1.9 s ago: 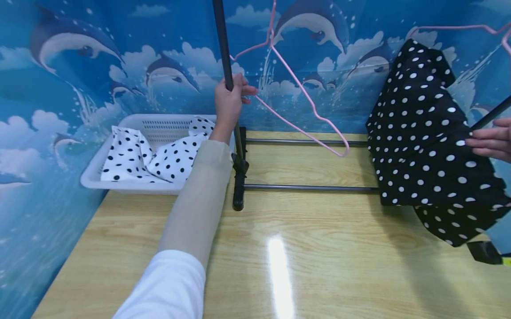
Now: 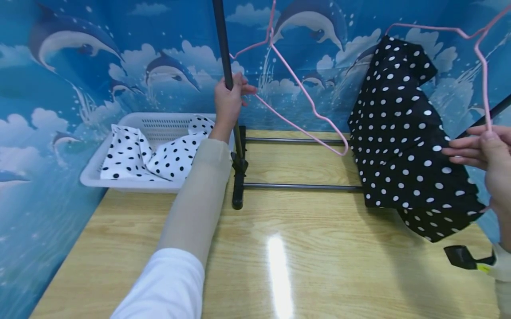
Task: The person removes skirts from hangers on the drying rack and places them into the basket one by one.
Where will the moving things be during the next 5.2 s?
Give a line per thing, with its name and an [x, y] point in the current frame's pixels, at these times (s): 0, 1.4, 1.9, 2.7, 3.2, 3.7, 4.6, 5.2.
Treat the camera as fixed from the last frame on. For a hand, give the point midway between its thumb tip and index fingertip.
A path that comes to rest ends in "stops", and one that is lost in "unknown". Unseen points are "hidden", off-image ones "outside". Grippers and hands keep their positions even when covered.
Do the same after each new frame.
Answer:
black polka-dot skirt: [406, 142] [378, 145] [372, 144] [354, 142] [340, 138] [331, 137] [320, 139] [323, 141]
pink wire hanger: [476, 49] [436, 58] [422, 58] [402, 57] [389, 51] [374, 51] [367, 54] [364, 55]
left hand: [243, 76] [242, 76] [242, 76] [243, 76] [244, 76] [242, 76] [241, 75] [230, 71]
right hand: [479, 126] [435, 138] [419, 142] [403, 141] [392, 142] [383, 144] [381, 147] [379, 147]

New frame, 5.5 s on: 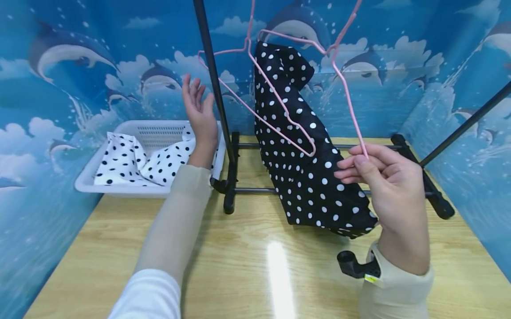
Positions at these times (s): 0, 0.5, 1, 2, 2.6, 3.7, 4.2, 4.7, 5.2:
pink wire hanger: [333, 66] [329, 66] [324, 67] [331, 60] [340, 58] [338, 59] [339, 59] [345, 59] [347, 59]
left hand: [199, 83] [198, 89] [208, 100] [235, 128] [242, 142] [253, 151] [258, 150] [249, 152] [234, 147]
right hand: [351, 152] [350, 153] [347, 154] [351, 149] [356, 149] [356, 149] [356, 148] [359, 146] [360, 145]

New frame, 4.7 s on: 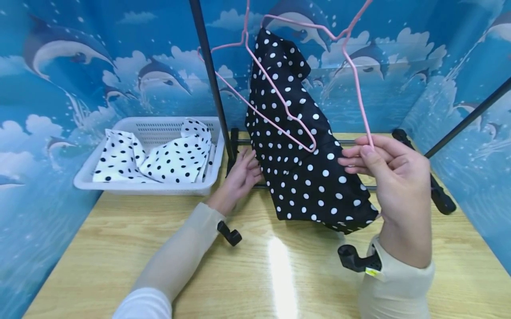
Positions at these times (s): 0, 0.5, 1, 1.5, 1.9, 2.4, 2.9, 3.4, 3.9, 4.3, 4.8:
pink wire hanger: [344, 51] [347, 52] [344, 54] [338, 56] [334, 57] [333, 57] [330, 61] stops
left hand: [248, 148] [233, 144] [250, 151] [252, 150] [257, 151] [257, 152] [258, 149] [258, 147] [259, 148] [256, 144] [249, 144]
right hand: [358, 142] [360, 141] [359, 141] [357, 142] [354, 143] [352, 142] [352, 136] [347, 142] [343, 139] stops

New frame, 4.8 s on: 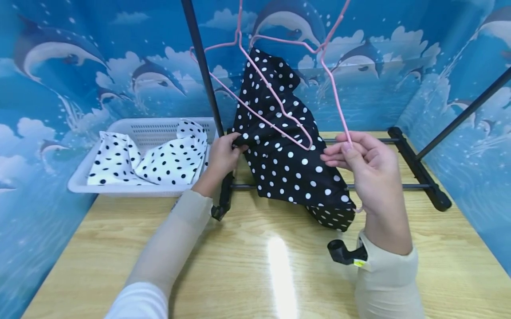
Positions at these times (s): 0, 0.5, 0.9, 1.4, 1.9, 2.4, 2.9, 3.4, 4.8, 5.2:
pink wire hanger: [322, 62] [331, 62] [338, 62] [341, 65] [346, 67] [356, 70] stops
left hand: [246, 144] [240, 138] [239, 142] [240, 150] [238, 151] [237, 148] [229, 143] [228, 145] [228, 162] [227, 157]
right hand: [338, 137] [344, 133] [348, 131] [352, 128] [354, 127] [365, 126] stops

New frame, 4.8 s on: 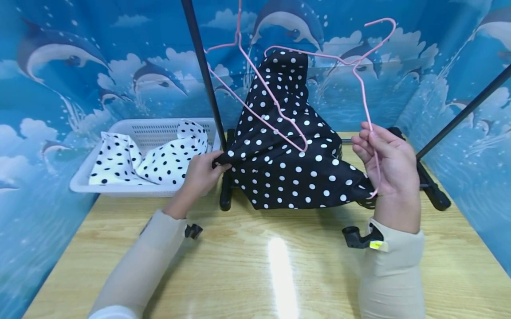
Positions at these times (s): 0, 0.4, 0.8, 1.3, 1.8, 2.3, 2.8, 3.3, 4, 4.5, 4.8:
black polka-dot skirt: [291, 144] [292, 143] [292, 140] [292, 136] [292, 140] [292, 142] [293, 144] [293, 140] [299, 135] [302, 132] [304, 131]
pink wire hanger: [354, 72] [354, 70] [356, 70] [359, 69] [359, 71] [358, 72] [359, 72] [362, 71] [375, 69] [379, 68] [382, 67]
left hand: [229, 162] [227, 157] [226, 153] [225, 150] [225, 156] [228, 160] [227, 164] [223, 157] [228, 153] [226, 151] [225, 149]
right hand: [367, 125] [366, 125] [368, 125] [371, 124] [374, 124] [375, 125] [375, 125] [377, 124] [388, 124] [395, 123] [396, 124]

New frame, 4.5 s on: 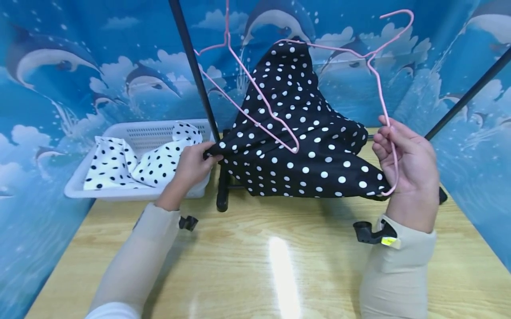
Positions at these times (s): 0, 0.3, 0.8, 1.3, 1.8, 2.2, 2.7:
pink wire hanger: [368, 65] [371, 64] [375, 63] [369, 64] [371, 66] [379, 66] hidden
left hand: [220, 152] [219, 150] [218, 147] [213, 144] [211, 142] [204, 139] unknown
right hand: [385, 120] [387, 120] [390, 121] [385, 121] [388, 122] [397, 123] unknown

